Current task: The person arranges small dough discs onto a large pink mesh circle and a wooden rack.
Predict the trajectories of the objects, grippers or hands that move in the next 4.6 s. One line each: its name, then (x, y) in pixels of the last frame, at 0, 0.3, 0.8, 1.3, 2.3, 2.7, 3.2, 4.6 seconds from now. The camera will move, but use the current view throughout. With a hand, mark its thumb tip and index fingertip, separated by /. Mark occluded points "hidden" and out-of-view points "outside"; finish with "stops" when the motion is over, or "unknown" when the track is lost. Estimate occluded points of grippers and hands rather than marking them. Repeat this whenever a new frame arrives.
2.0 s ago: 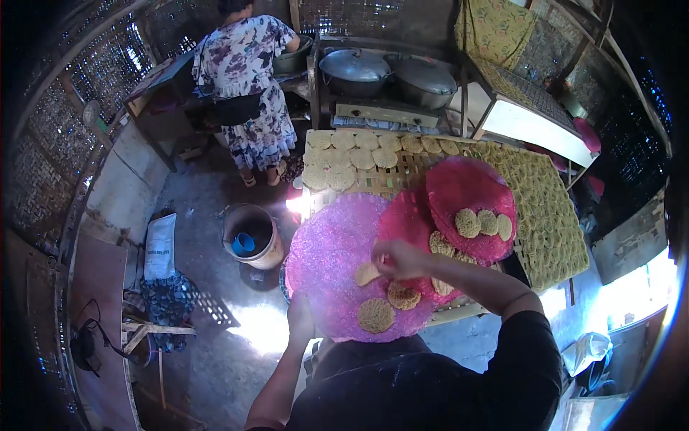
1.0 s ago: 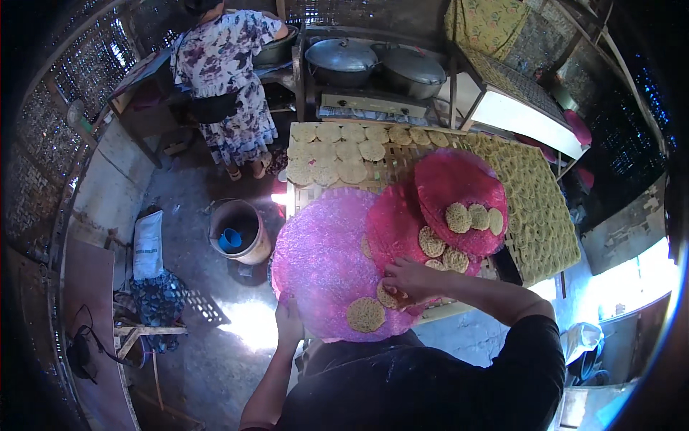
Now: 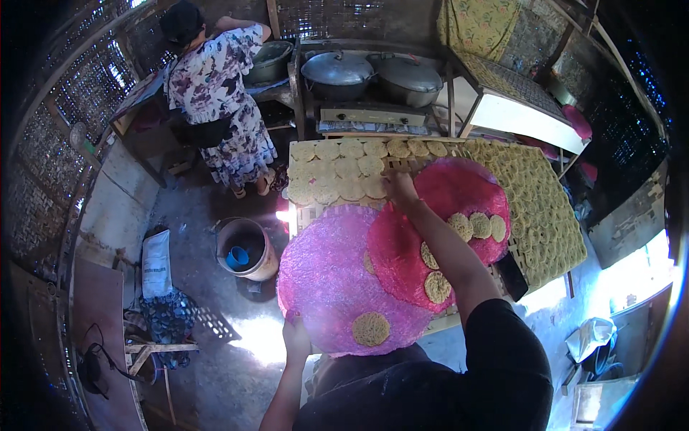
light pink mesh circle: (339, 278) (339, 278) (339, 278) (339, 278) (339, 278) (339, 278) (320, 292) (348, 279)
red-pink mesh circle: (411, 256) (411, 256) (411, 256) (411, 256) (411, 256) (411, 256) (410, 260) (364, 278)
stack of red-pink mesh circles: (463, 208) (463, 208) (463, 208) (463, 208) (445, 214) (441, 215) (460, 211) (460, 211)
round dough disc: (461, 227) (461, 227) (455, 223) (385, 167) (397, 166) stops
round dough disc: (431, 255) (431, 255) (431, 255) (431, 255) (431, 255) (431, 255) hidden (364, 284)
round dough disc: (458, 270) (458, 270) (458, 270) (458, 270) (458, 270) (458, 270) hidden (391, 307)
left hand: (297, 313)/(302, 306) (296, 312)/(302, 305) (295, 312)/(298, 304) (290, 317)/(292, 314) (311, 299)/(295, 283) (345, 311)/(330, 299) (276, 319)/(264, 316) (271, 299)/(286, 286)
right hand: (387, 179)/(385, 172) (447, 193)/(447, 186) (455, 217)/(457, 202) (394, 172)/(393, 160) (498, 200)/(496, 198) (493, 187)/(491, 187) (422, 291)/(415, 267) (346, 322)/(341, 308)

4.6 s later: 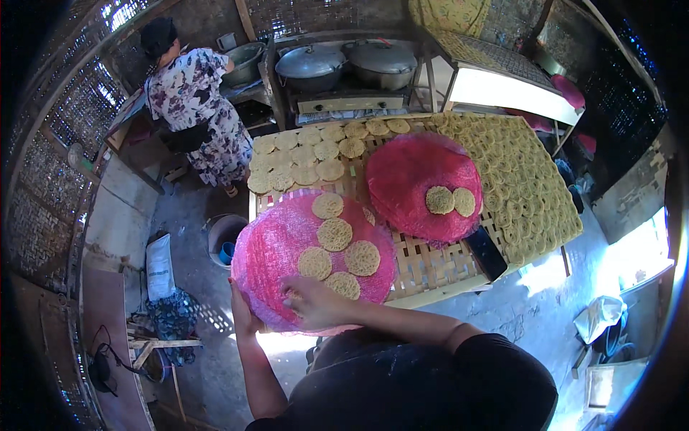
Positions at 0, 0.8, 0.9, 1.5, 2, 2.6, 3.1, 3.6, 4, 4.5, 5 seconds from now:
light pink mesh circle: (307, 262) (302, 266) (300, 268) (297, 272) (296, 272) (293, 274) hidden hidden hidden hidden hidden
red-pink mesh circle: (312, 259) (307, 263) (305, 264) (301, 267) (300, 268) (295, 268) (285, 265) (357, 190) (431, 155) (420, 187) (420, 187)
round dough disc: hidden (304, 303) (301, 305) (295, 309) (294, 308) (289, 310) (295, 308) (411, 237) (445, 178) (430, 212) (431, 211)
round dough disc: (314, 264) (310, 266) (308, 267) (301, 272) (300, 271) (294, 273) (297, 270) (388, 203) (447, 143) (428, 180) (428, 180)
round dough disc: (341, 288) (338, 289) (336, 291) (329, 295) (329, 294) (322, 296) (331, 294) (416, 226) (473, 171) (456, 195) (456, 195)
round dough disc: (362, 258) (358, 259) (355, 260) (348, 263) (347, 261) (339, 264) (341, 261) (423, 194) (477, 145) (461, 173) (461, 173)
round dough disc: (335, 234) (330, 236) (326, 237) (318, 241) (319, 239) (311, 242) (313, 241) (378, 167) (448, 127) (434, 159) (434, 159)
round dough disc: (327, 205) (321, 208) (318, 210) (311, 212) (310, 210) (302, 213) (302, 214) (375, 148) (428, 104) (418, 145) (418, 145)
left hand: (230, 280)/(249, 269) (258, 287)/(245, 276) (255, 290)/(243, 279) (248, 296)/(238, 286) (245, 295)/(237, 285) (238, 294)/(225, 288) (234, 281)/(220, 274) (377, 117)/(340, 112) (402, 141)/(376, 133) (333, 261)/(321, 254) (318, 282)/(313, 274)
right hand: (292, 300)/(289, 287) (378, 257)/(390, 245) (375, 261)/(388, 248) (365, 264)/(385, 249) (368, 261)/(376, 265) (355, 270)/(373, 248) (345, 280)/(349, 277) (416, 220)/(392, 223) (490, 153)/(480, 146) (495, 197)/(492, 193) (435, 211)/(437, 202)

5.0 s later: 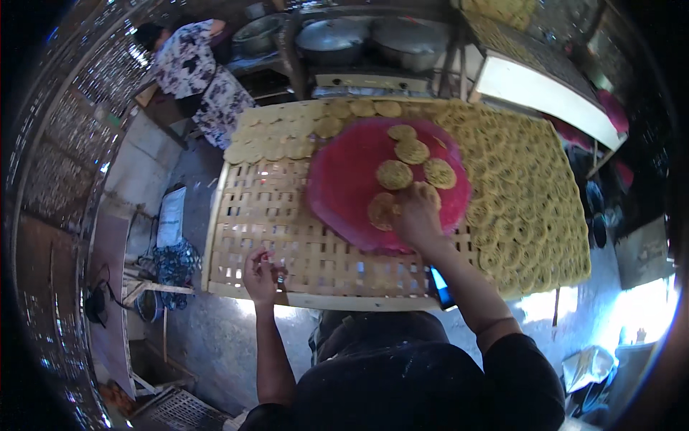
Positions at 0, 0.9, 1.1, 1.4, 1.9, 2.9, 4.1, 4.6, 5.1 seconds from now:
round dough disc: (383, 211) (229, 176) stops
round dough disc: (394, 175) (394, 175) (394, 175) (401, 177) (236, 169) (246, 170) stops
round dough disc: (439, 173) (439, 173) (439, 173) (439, 173) (439, 173) (439, 173) (439, 173) (449, 175) (493, 192)
round dough disc: (411, 151) (411, 151) (411, 151) (411, 151) (411, 151) (289, 169) hidden hidden (271, 171)
round dough disc: (402, 133) (402, 133) (402, 133) (402, 133) (402, 133) (402, 133) (292, 168) stops
left hand: (260, 258)/(259, 250) (231, 262)/(216, 239) (226, 258)/(213, 238) (235, 205)/(221, 185) (239, 190)/(227, 171) (248, 184)/(250, 176) (283, 187)/(282, 169) (300, 187)/(303, 170) (435, 204)/(439, 189)
right hand: (395, 212)/(400, 201) (244, 190)/(237, 176) (341, 160)/(349, 154) (415, 169)/(425, 164) (260, 176)/(256, 167) (310, 159)/(312, 150) (308, 166)/(309, 159) (441, 164)/(450, 158) (510, 199)/(507, 194)

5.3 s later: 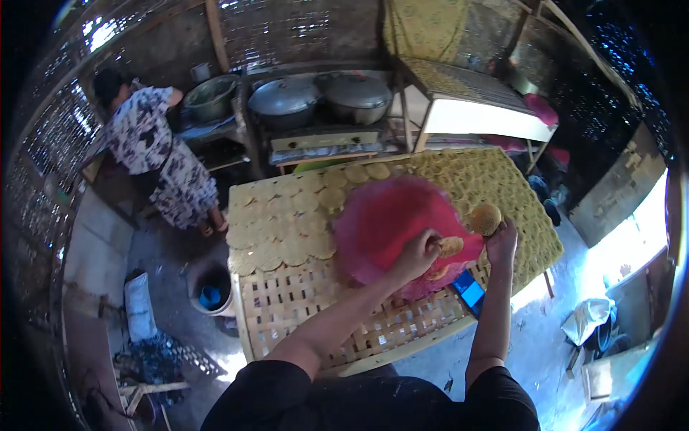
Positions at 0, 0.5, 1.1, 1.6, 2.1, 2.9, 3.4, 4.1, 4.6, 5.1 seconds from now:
red-pink mesh circle: (404, 232) (404, 232) (395, 278) (387, 274) (511, 222) stops
round dough disc: (449, 247) (241, 329) (246, 319) (259, 311) (259, 311) (259, 311) (259, 311) hidden hidden hidden
round dough disc: (484, 219) (251, 287) (246, 281) (246, 281) (246, 281) (246, 281) (246, 281) hidden hidden hidden
round dough disc: hidden (414, 208) (414, 208) (414, 208) (414, 208) (325, 219) (216, 360) (275, 310) hidden hidden
round dough disc: hidden (440, 214) (440, 214) (440, 214) (440, 214) (466, 204) (284, 276) (272, 284) hidden hidden
left hand: (436, 247)/(434, 239) (235, 328)/(233, 321) (253, 330)/(252, 324) (254, 321)/(257, 311) (385, 253)/(386, 241) (304, 229)/(309, 222) (218, 362)/(194, 351) (275, 311)/(258, 291) (301, 302)/(291, 288) (406, 268)/(397, 260)
right hand: (498, 219)/(491, 212) (262, 276)/(264, 270) (345, 272)/(346, 261) (434, 251)/(442, 243) (544, 228)/(550, 227) (473, 198)/(461, 196) (293, 271)/(287, 256) (319, 274)/(321, 254) (438, 251)/(444, 244) (432, 264)/(432, 264)

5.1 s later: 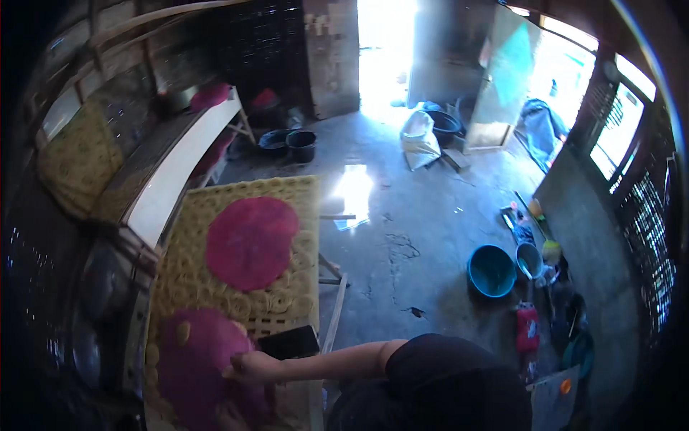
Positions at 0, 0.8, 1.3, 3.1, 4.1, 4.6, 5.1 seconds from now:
light pink mesh circle: (205, 369) (205, 369) (205, 369) (206, 259) (254, 237) stops
round dough disc: (231, 370) (249, 380) (213, 407) hidden hidden hidden hidden
round dough disc: (183, 332) outside hidden outside outside hidden hidden
round dough disc: hidden hidden hidden (211, 398) outside outside outside
round dough disc: hidden hidden hidden (225, 381) (231, 351) outside outside
left hand: (234, 403)/(228, 400) (175, 327)/(174, 326) unknown
right hand: (238, 377)/(240, 373) (253, 380)/(247, 381) (211, 403)/(207, 397) (247, 238)/(243, 231) (234, 346)/(231, 343) (200, 429)/(194, 424) outside

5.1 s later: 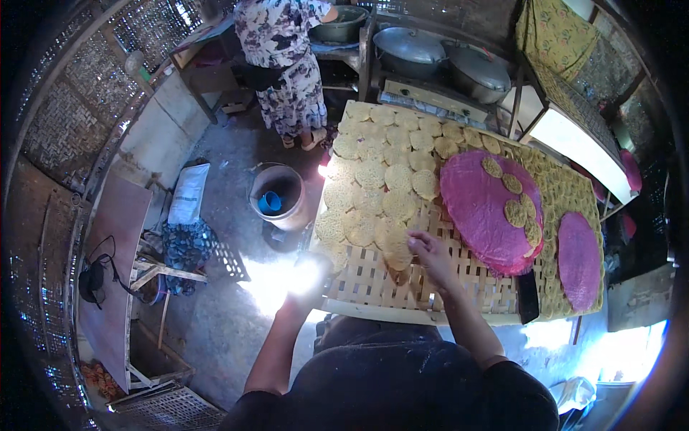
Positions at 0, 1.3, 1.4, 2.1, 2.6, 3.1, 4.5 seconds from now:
purple-pink mesh circle: (490, 210) (490, 210) (490, 210) (496, 214) (515, 198) (505, 197) (502, 209)
round dough disc: (397, 250) (361, 249) stops
round dough disc: (516, 213) (544, 217) (561, 234) (562, 265) (524, 262) (505, 265) (510, 325)
round dough disc: (492, 167) (493, 172) (484, 170) (450, 151) (320, 265) (327, 297) (337, 295)
round dough disc: (533, 232) (533, 232) (533, 232) (560, 239) (525, 227) (499, 231) (495, 312)
left hand: (327, 274)/(328, 267) (494, 180)/(494, 171) (484, 179)/(483, 174) (437, 146)/(439, 144) (310, 268)/(303, 253) (317, 294)/(314, 287) (484, 240)/(486, 231)
right hand: (409, 242)/(404, 236) (553, 220)/(551, 215) (565, 225)/(566, 220) (570, 247)/(564, 245) (530, 235)/(528, 232) (510, 237)/(508, 232) (507, 302)/(502, 301)

